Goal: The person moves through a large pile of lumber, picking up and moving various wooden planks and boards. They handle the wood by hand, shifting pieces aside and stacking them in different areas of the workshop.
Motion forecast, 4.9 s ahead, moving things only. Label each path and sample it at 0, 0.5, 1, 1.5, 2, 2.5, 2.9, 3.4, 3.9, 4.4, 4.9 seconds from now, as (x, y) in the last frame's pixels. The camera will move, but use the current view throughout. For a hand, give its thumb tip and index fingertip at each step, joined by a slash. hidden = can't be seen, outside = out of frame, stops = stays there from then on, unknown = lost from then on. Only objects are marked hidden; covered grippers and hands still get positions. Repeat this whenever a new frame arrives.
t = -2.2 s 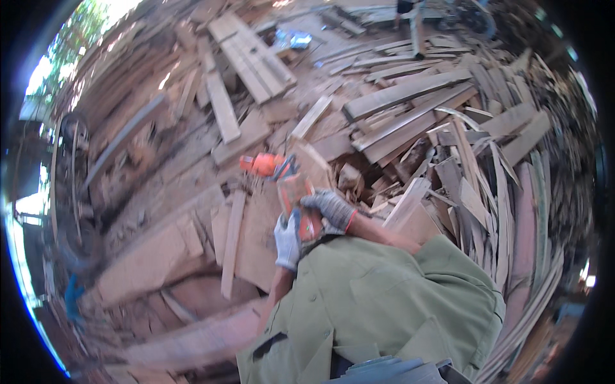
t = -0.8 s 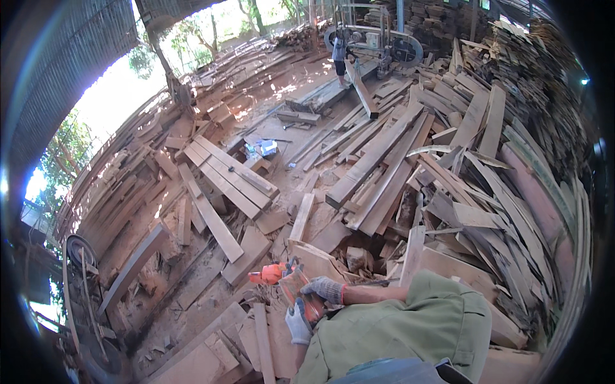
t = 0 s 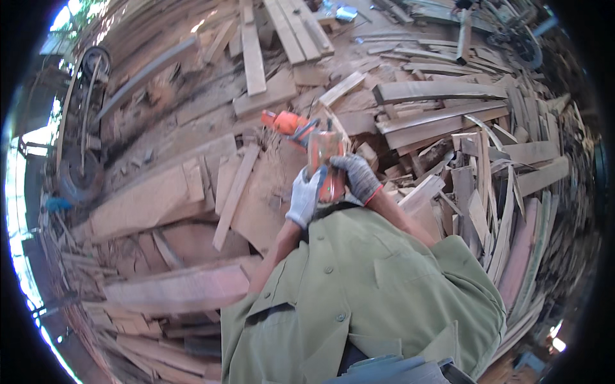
shiny orange and tan rectangular packet: (327, 167) (336, 169) (342, 164) (341, 160) (339, 162) (320, 169) stops
left hand: (322, 171)/(321, 169) (332, 172)/(329, 168) (339, 165)/(327, 164) (339, 163)/(325, 162) (336, 166)/(330, 165) (317, 173)/(316, 172) (317, 172)/(315, 170) (320, 174)/(319, 172) (319, 173)/(318, 172) (317, 167)/(317, 168) (317, 169)/(317, 170)
right hand: (334, 159)/(329, 157) (343, 153)/(337, 152) (347, 145)/(339, 143) (345, 142)/(337, 141) (343, 146)/(336, 145) (325, 152)/(323, 156) (325, 152)/(324, 156) (329, 151)/(326, 151) stops

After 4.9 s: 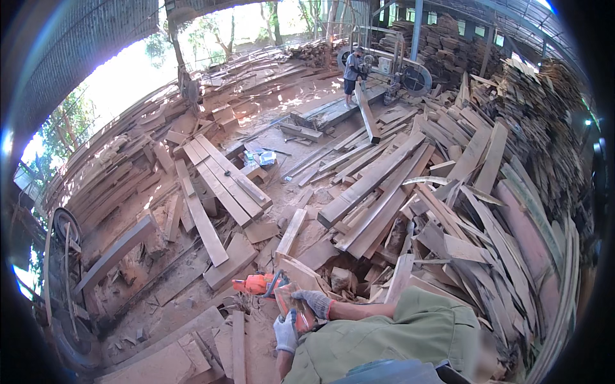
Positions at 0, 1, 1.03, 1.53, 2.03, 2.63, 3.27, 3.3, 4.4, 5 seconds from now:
shiny orange and tan rectangular packet: (295, 309) (296, 310) (295, 311) (294, 312) (295, 311) (299, 296) (312, 288) (312, 288) (325, 273) (327, 275)
left hand: (293, 313)/(294, 313) (293, 314)/(293, 316) (293, 314)/(293, 315) (294, 316)/(293, 315) (292, 315)/(295, 317) (260, 334)/(266, 334) outside (292, 383)/outside (286, 378)/(283, 378) (286, 379)/(283, 379)
right hand: (294, 293)/(292, 297) (292, 296)/(293, 301) (292, 296)/(293, 301) (292, 297)/(292, 301) (293, 298)/(293, 301) (300, 280)/(290, 285) (316, 272)/(306, 273) (316, 272)/(306, 272) (335, 248)/(322, 252) (336, 251)/(325, 253)

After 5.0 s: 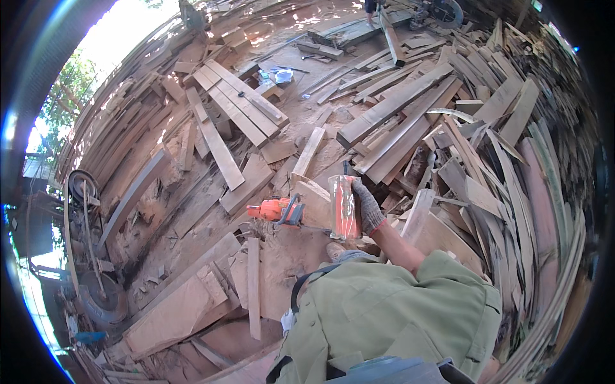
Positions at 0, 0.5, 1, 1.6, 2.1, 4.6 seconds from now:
right hand: (356, 181)/(344, 182) (354, 183)/(340, 185) (352, 185)/(341, 187) (350, 189)/(340, 191) (343, 198)/(333, 200) (345, 191)/(336, 191)

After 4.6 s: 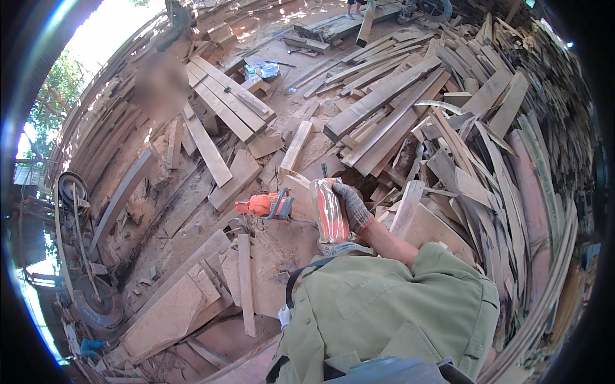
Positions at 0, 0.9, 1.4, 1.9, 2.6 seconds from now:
shiny orange and tan rectangular packet: (330, 210) (328, 211) (327, 212) (328, 215) (344, 187)
right hand: (335, 184)/(325, 184) (332, 185)/(322, 187) (331, 186)/(321, 187) (332, 187)/(323, 189) (346, 163)/(333, 167)

